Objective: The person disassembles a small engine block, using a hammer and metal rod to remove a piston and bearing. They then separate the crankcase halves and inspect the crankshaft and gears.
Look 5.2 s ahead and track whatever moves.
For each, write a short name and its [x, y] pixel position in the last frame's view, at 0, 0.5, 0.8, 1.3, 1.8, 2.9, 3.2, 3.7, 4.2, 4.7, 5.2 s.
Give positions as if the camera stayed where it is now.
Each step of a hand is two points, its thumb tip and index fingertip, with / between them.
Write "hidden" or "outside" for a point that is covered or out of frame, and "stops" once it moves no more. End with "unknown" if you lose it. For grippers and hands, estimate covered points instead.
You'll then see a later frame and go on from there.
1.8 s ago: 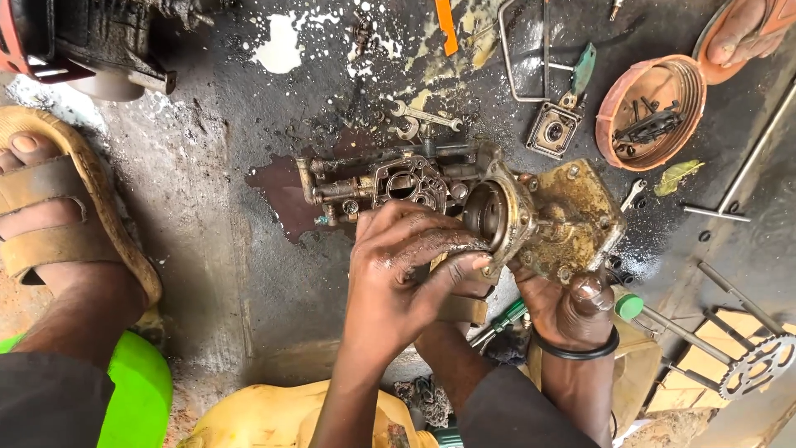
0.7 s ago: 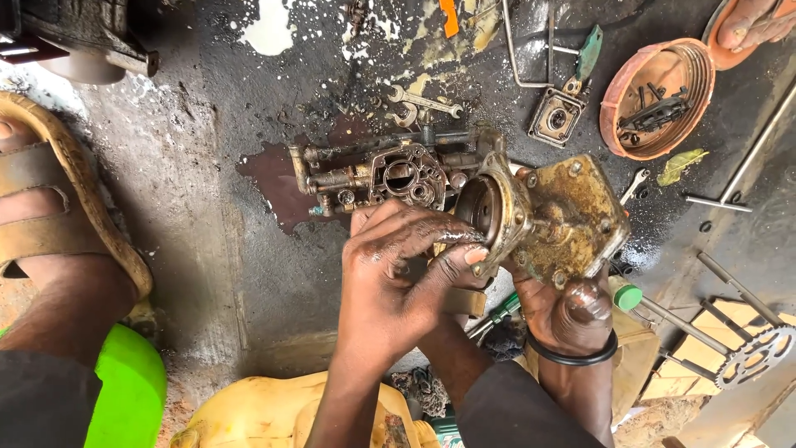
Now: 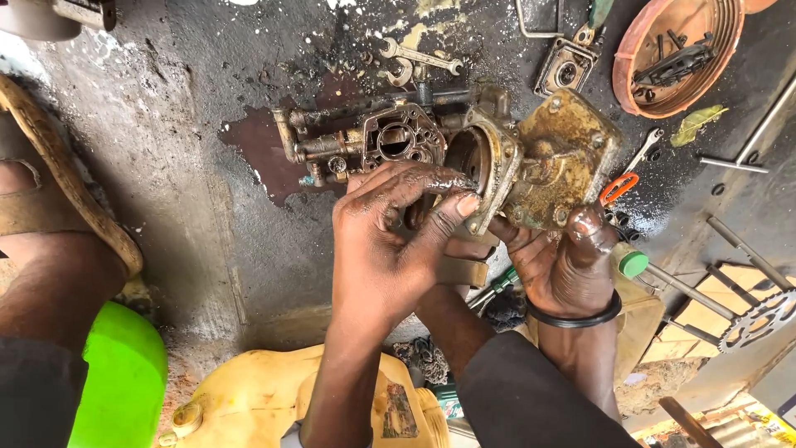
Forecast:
greasy metal clutch housing with drum: [532, 165] [528, 162] [506, 174] [502, 159] [499, 163] [563, 158] outside stops
oily pump crankcase with brass pipes: [386, 137] [386, 137] [386, 137] [386, 137] [386, 137] [386, 137] [374, 133] [384, 135] [373, 167] [381, 169] [373, 169]
left hand: [470, 204]/[458, 183] [465, 196]/[455, 177] [453, 191]/[445, 174] [449, 189]/[443, 174] [446, 193]/[437, 180] [436, 167]/[442, 157] [320, 135]/[351, 130] [245, 138]/[288, 128] [275, 156]/[303, 149] [298, 163]/[323, 157] [293, 115]/[248, 106]
right hand: [586, 216]/[543, 157] [574, 207]/[548, 151] [548, 217]/[537, 157] [544, 208]/[519, 136] [543, 223]/[518, 134] [611, 173]/[592, 117] [631, 38]/[590, 16] [386, 52]/[385, 52] [414, 43]/[429, 9] [416, 140]/[455, 100] [430, 111]/[472, 66]

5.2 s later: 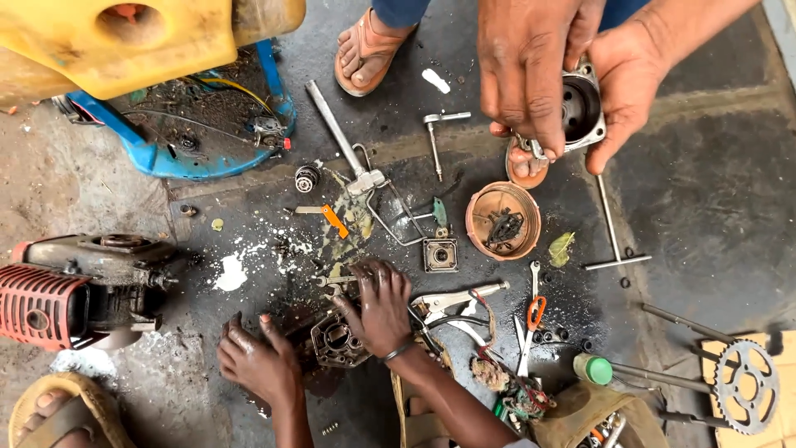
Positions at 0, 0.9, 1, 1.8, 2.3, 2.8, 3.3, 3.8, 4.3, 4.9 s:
left hand: [262, 324]/[234, 327] [239, 315]/[207, 327] [242, 320]/[207, 330] [247, 320]/[218, 335] stops
right hand: [337, 297]/[355, 263] [339, 272]/[362, 247] [337, 273]/[360, 247] [340, 270]/[357, 252] [338, 272]/[357, 255] [337, 274]/[355, 261] stops

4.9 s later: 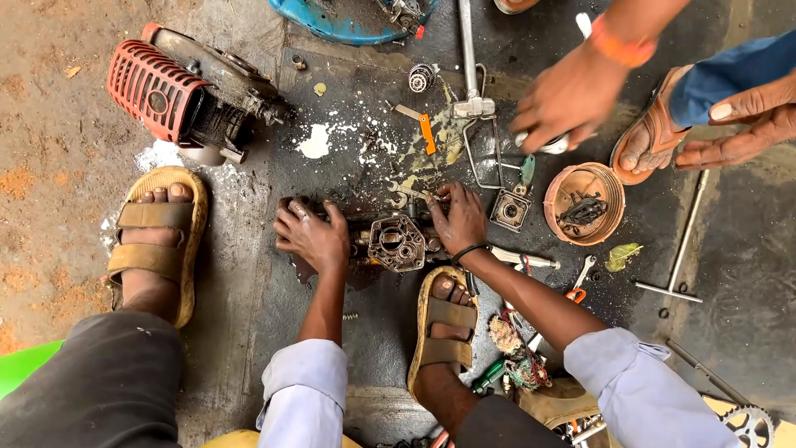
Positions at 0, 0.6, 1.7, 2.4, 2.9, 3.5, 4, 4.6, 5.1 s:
steel gear shaft with bearings: [420, 78] [420, 78] [420, 78] [412, 74] [438, 117] [460, 197] [472, 202] [475, 206] [476, 209]
left hand: [327, 206]/[292, 205] [329, 206]/[292, 203] [329, 206]/[293, 204] [325, 208]/[291, 216] [342, 195]/[323, 195] [431, 205]/[424, 174] [444, 214]/[430, 179] [443, 220]/[428, 181] [446, 226]/[430, 182]
right hand: [429, 200]/[443, 195] [429, 203]/[443, 197] [429, 203]/[443, 198] [407, 89]/[407, 55] [434, 116]/[438, 102] [490, 195]/[481, 181] [501, 201]/[491, 181] [506, 205]/[497, 182] [507, 208]/[499, 184]

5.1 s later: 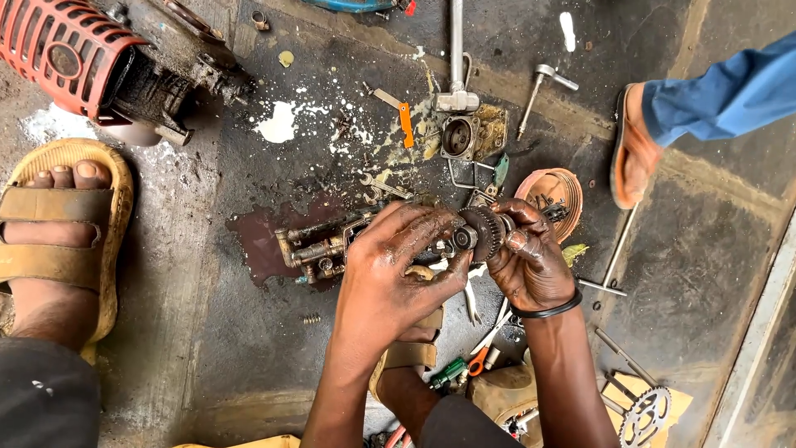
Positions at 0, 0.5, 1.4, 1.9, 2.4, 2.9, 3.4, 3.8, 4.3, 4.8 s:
steel gear shaft with bearings: [479, 233] [477, 233] [480, 228] [474, 250] [473, 255] [477, 257] [480, 254] [476, 252] [559, 251] hidden
left hand: [464, 264]/[453, 215] [464, 260]/[451, 214] [474, 272]/[452, 186] [459, 278]/[458, 228] [463, 269]/[470, 245] [463, 265]/[467, 248] [462, 261]/[469, 248] [465, 262]/[469, 250] [555, 270]/[548, 242] unknown
right hand: [512, 235]/[501, 206] [509, 234]/[500, 207] [518, 239]/[516, 208] [487, 280]/[503, 223] [486, 284]/[488, 234] [488, 283]/[489, 235] [486, 283]/[492, 232] [489, 284]/[496, 233] [576, 297]/[612, 235] unknown

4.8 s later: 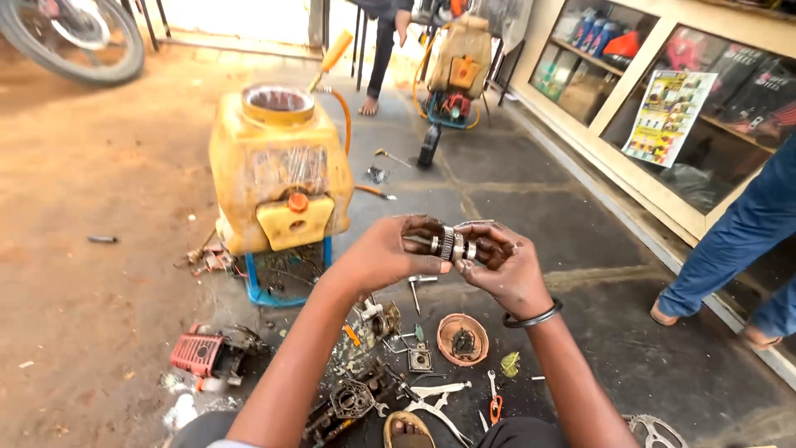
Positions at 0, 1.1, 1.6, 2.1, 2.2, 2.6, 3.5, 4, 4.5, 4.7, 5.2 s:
steel gear shaft with bearings: [453, 245] [480, 239] [473, 238] [473, 242] [475, 242] [474, 245] [480, 253] [478, 252] [473, 250] stops
left hand: [445, 272]/[448, 239] [475, 267]/[467, 229] [468, 265]/[461, 228] [467, 269]/[460, 229] [470, 268]/[462, 230] [469, 271]/[463, 235] [475, 279]/[470, 240] [472, 274]/[468, 239] [467, 273]/[463, 240] stops
right hand: [458, 267]/[458, 234] [480, 268]/[492, 226] [474, 265]/[486, 224] [474, 273]/[484, 227] [471, 272]/[483, 225] [474, 273]/[483, 233] [482, 281]/[489, 235] [478, 278]/[489, 236] [476, 279]/[485, 235] [474, 278]/[483, 236] [470, 277]/[479, 241]

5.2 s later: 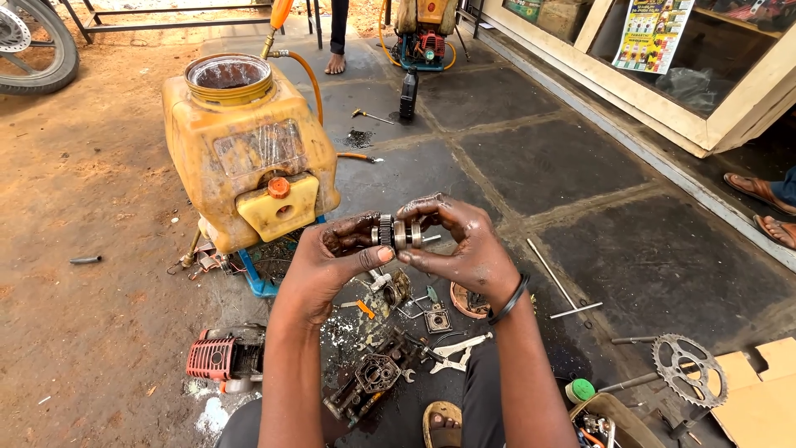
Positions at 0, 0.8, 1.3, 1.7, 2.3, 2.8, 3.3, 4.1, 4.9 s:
steel gear shaft with bearings: [396, 233] [390, 235] [391, 235] [398, 232] [397, 236] [396, 239] [391, 234] [360, 248] [352, 231]
left hand: [389, 258]/[387, 225] [386, 260]/[380, 227] [387, 259]/[381, 226] [393, 255]/[388, 224] [388, 258]/[381, 224] [379, 261]/[376, 224] [374, 256]/[372, 225] [346, 256]/[354, 243] [349, 254]/[345, 225]
right hand: [403, 259]/[402, 222] [474, 226]/[414, 217] [438, 231]/[423, 219] [407, 258]/[400, 213] [407, 260]/[403, 216] [408, 266]/[406, 221] [403, 264]/[399, 218] [374, 262]/[370, 228] [378, 227]/[375, 217]

